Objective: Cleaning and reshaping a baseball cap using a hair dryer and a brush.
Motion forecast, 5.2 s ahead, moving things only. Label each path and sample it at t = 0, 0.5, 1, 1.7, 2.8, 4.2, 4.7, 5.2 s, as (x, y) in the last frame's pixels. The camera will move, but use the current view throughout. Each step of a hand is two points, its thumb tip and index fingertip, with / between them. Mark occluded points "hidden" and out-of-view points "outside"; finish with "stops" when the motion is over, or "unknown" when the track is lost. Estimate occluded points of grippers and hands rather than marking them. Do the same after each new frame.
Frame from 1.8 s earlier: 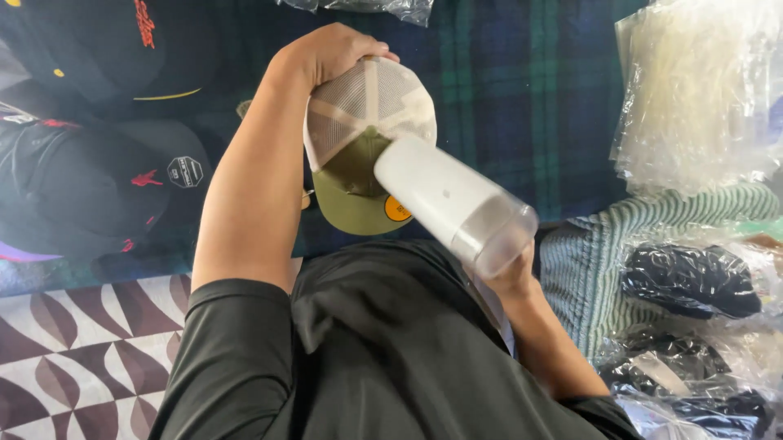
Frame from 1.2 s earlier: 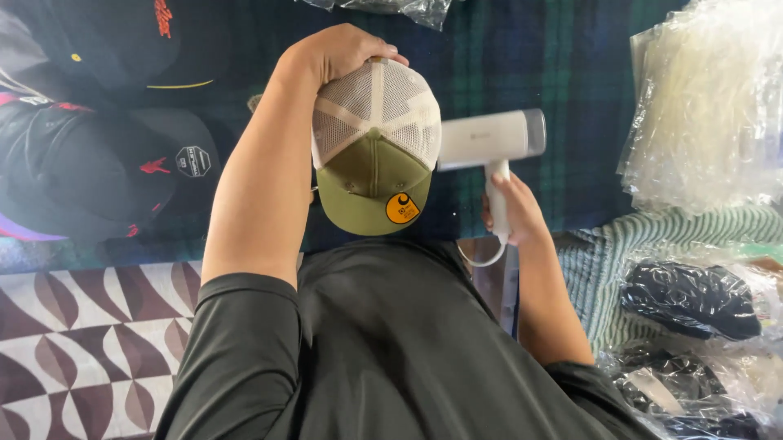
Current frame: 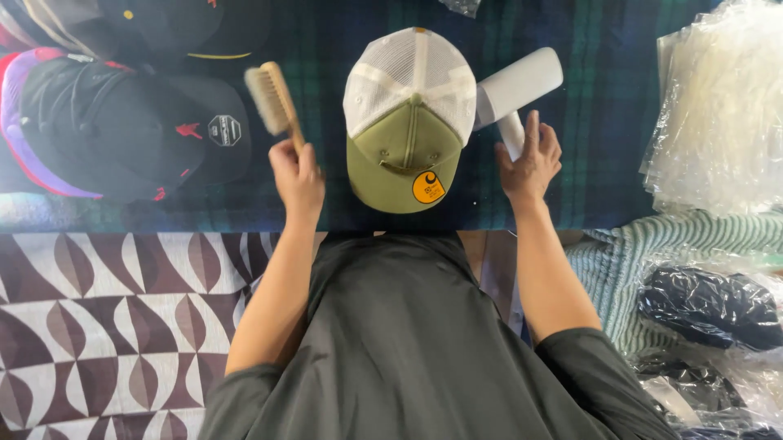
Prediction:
wooden brush: (279, 105) (499, 159) (494, 219) (480, 189) (475, 207) (533, 153) (471, 158) (497, 200)
left hand: (310, 150)/(300, 147) (434, 204)/(430, 206) (408, 47)/(415, 29) (406, 54)/(413, 34) (404, 48)/(412, 29) (404, 43)/(412, 26) (352, 51)/(351, 22) (331, 121)/(332, 110)
right hand: (499, 147)/(535, 112) (494, 194)/(482, 176) (517, 231)/(495, 206) (487, 210)/(499, 173) (482, 228)/(485, 190) (524, 170)/(545, 160) (478, 165)/(472, 165) (473, 136)/(472, 121)

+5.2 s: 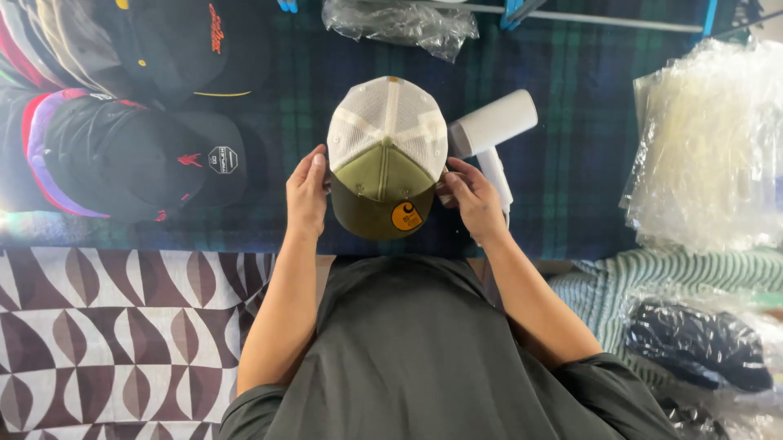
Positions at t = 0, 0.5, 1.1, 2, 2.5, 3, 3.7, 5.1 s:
olive and white mesh baseball cap: (387, 156) (385, 161) (392, 198) (391, 193) (392, 189) (385, 212) (381, 206) (392, 201)
left hand: (317, 159)/(320, 148) (330, 163)/(330, 151) (327, 187)/(326, 145) (310, 170)/(312, 150) (333, 196)/(338, 160) (295, 167)/(301, 171) (285, 138)/(348, 134) (297, 145)/(322, 143)
right hand: (448, 176)/(448, 161) (437, 177)/(443, 152) (458, 215)/(480, 147) (486, 181)/(488, 146) (470, 189)/(467, 159) (506, 185)/(495, 189) (474, 176)/(424, 164) (465, 158)/(434, 156)

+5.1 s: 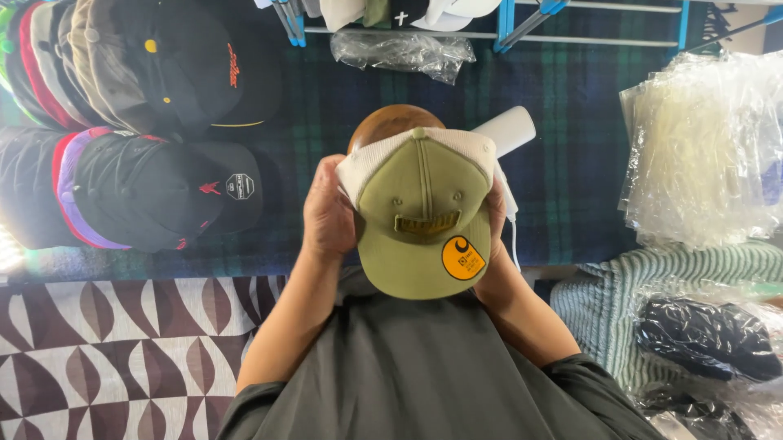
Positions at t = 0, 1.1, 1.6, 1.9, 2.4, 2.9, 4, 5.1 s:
olive and white mesh baseball cap: (421, 210) (413, 216) (413, 213) (405, 214) (417, 160) (428, 126) (403, 119) (403, 127)
left hand: (323, 165)/(345, 162) (405, 185)/(408, 180) (406, 179)/(407, 173) (380, 166)/(378, 167) (338, 163)/(343, 145) (357, 172)/(346, 164) (346, 179)/(356, 160) (357, 179)/(343, 173)
right hand: (481, 168)/(451, 168) (441, 186)/(431, 193) (446, 177)/(434, 178) (468, 190)/(440, 164) (489, 140)/(467, 132) (479, 174)/(481, 174) (462, 178)/(459, 161) (463, 163)/(448, 149)

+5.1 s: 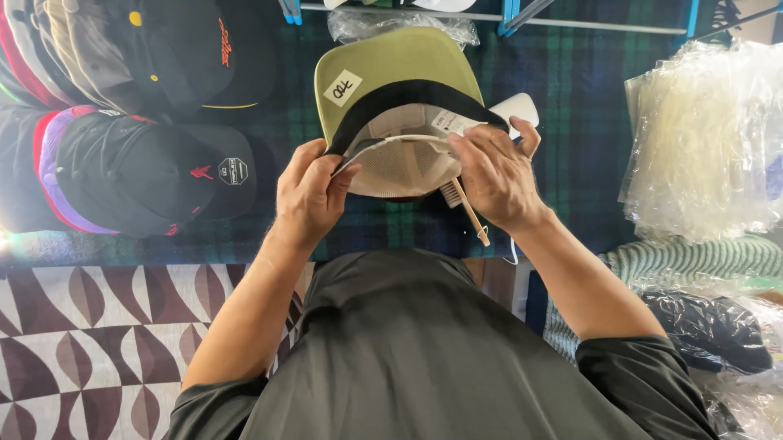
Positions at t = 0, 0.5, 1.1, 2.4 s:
olive and white mesh baseball cap: (404, 112) (410, 137) (409, 143) (415, 202)
left hand: (355, 166)/(341, 159) (353, 169)/(345, 160) (346, 161)/(311, 131) (326, 167)/(372, 157)
right hand: (465, 151)/(450, 136) (454, 119)/(478, 104) (465, 151)/(500, 138) (451, 182)/(431, 172)

